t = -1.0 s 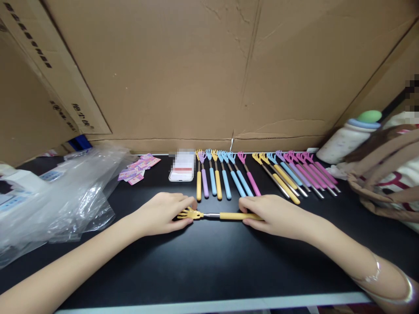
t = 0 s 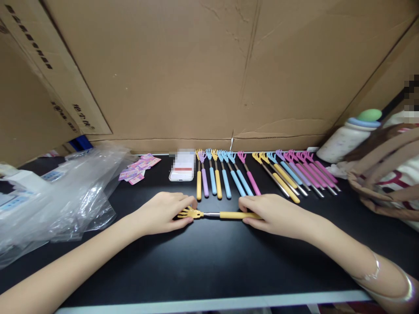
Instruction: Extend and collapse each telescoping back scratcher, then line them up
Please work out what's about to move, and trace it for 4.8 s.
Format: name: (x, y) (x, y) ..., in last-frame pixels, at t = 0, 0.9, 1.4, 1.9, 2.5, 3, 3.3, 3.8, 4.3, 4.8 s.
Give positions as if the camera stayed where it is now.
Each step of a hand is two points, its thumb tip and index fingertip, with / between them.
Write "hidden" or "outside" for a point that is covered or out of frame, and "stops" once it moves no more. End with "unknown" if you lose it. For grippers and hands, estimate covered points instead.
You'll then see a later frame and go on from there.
yellow telescoping back scratcher: (221, 215) (215, 218) (220, 213) (223, 183) (226, 188) (225, 188) (225, 188) (225, 178) (216, 184) (217, 214)
left hand: (190, 217)/(193, 211) (202, 218)/(202, 216) (197, 213)/(186, 214) (126, 187)/(118, 188) (115, 192)/(110, 190) (103, 189)/(103, 186) (96, 191)/(88, 178) (93, 162)/(88, 165) (142, 175)/(139, 174) (173, 204)/(166, 205)
right hand: (247, 218)/(251, 217) (227, 217)/(222, 216) (234, 212)/(237, 213) (314, 182)/(313, 182) (333, 187)/(329, 185) (342, 193)/(339, 188) (365, 186)/(361, 187) (364, 170)/(368, 174) (311, 170)/(307, 182) (266, 212)/(257, 213)

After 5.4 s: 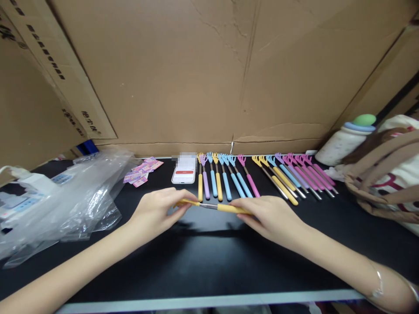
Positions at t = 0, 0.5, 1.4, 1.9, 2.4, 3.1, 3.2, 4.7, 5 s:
yellow telescoping back scratcher: (216, 208) (214, 217) (226, 192) (223, 190) (225, 185) (224, 198) (223, 203) (226, 203) (231, 203)
left hand: (188, 205)/(195, 203) (206, 217)/(197, 220) (118, 193)/(117, 195) (118, 191)/(118, 190) (117, 188)/(118, 188) (186, 199)/(183, 199) (192, 202)/(187, 201) (158, 203)/(151, 206) (142, 204)/(134, 205)
right hand: (240, 213)/(233, 208) (219, 219)/(225, 220) (326, 196)/(323, 191) (326, 193)/(325, 191) (329, 188)/(329, 185) (264, 201)/(267, 200) (259, 204)/(263, 203) (288, 201)/(292, 204) (311, 204)/(310, 203)

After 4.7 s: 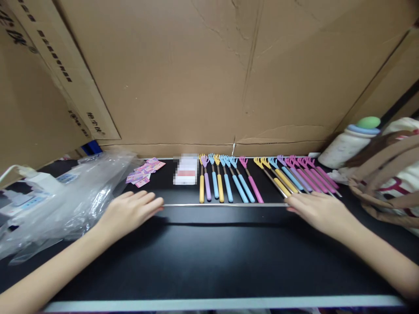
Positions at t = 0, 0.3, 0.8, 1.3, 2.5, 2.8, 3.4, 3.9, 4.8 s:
yellow telescoping back scratcher: (228, 205) (233, 205) (236, 199) (231, 201) (238, 200) (233, 199) (231, 214) (240, 224) (219, 210)
left hand: (160, 204)/(152, 206) (144, 204)/(136, 205) (131, 198)/(124, 198) (125, 202)/(124, 199) (130, 201)/(136, 199) (128, 200)/(132, 198) (178, 214)/(180, 212) (205, 221)/(203, 222) (199, 209)/(195, 210)
right hand: (290, 203)/(295, 207) (314, 207)/(313, 205) (338, 201)/(336, 200) (331, 205)/(328, 201) (343, 205)/(338, 200) (337, 204)/(333, 199) (274, 214)/(267, 211) (247, 223)/(245, 218) (238, 213)/(242, 214)

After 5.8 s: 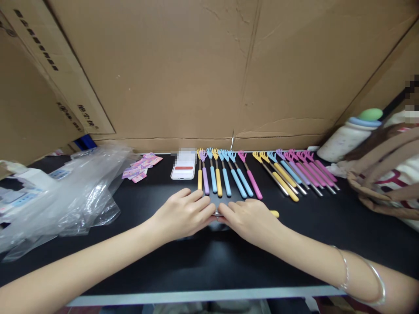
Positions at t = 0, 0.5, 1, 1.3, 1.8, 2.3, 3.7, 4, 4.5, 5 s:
yellow telescoping back scratcher: (219, 214) (225, 198) (230, 192) (231, 193) (230, 194) (237, 176) (230, 181) (230, 181) (227, 179) (230, 181)
left hand: (215, 214)/(203, 214) (167, 196)/(158, 199) (116, 191)/(111, 193) (122, 191)/(114, 192) (124, 189)/(116, 193) (134, 176)/(129, 176) (130, 182)/(128, 181) (129, 183)/(130, 182) (121, 180)/(121, 179) (125, 180)/(123, 181)
right hand: (219, 214)/(229, 215) (270, 199)/(281, 199) (338, 201)/(334, 190) (331, 200)/(332, 192) (323, 197)/(329, 193) (325, 176)/(330, 175) (324, 180)/(320, 176) (326, 178)/(325, 176) (326, 177)/(330, 175) (329, 180)/(327, 173)

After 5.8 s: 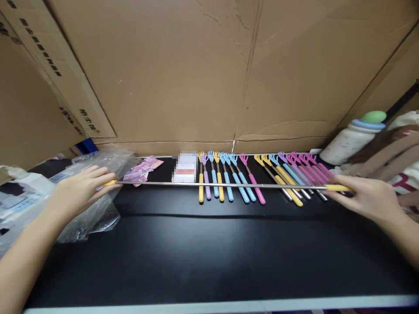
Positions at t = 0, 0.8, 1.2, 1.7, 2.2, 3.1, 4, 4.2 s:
yellow telescoping back scratcher: (227, 185) (223, 204) (223, 213) (227, 212) (228, 199) (222, 203) (225, 215) (225, 208)
left hand: (118, 185)/(113, 185) (189, 203)/(176, 207) (204, 210)/(197, 212) (190, 207)/(180, 211) (106, 201)/(108, 199) unknown
right hand: (324, 190)/(330, 186) (253, 208)/(261, 210) (231, 214)/(234, 210) (254, 211)/(257, 211) (329, 198)/(328, 192) (292, 206)/(289, 205) (238, 209)/(227, 209) (234, 207)/(228, 207)

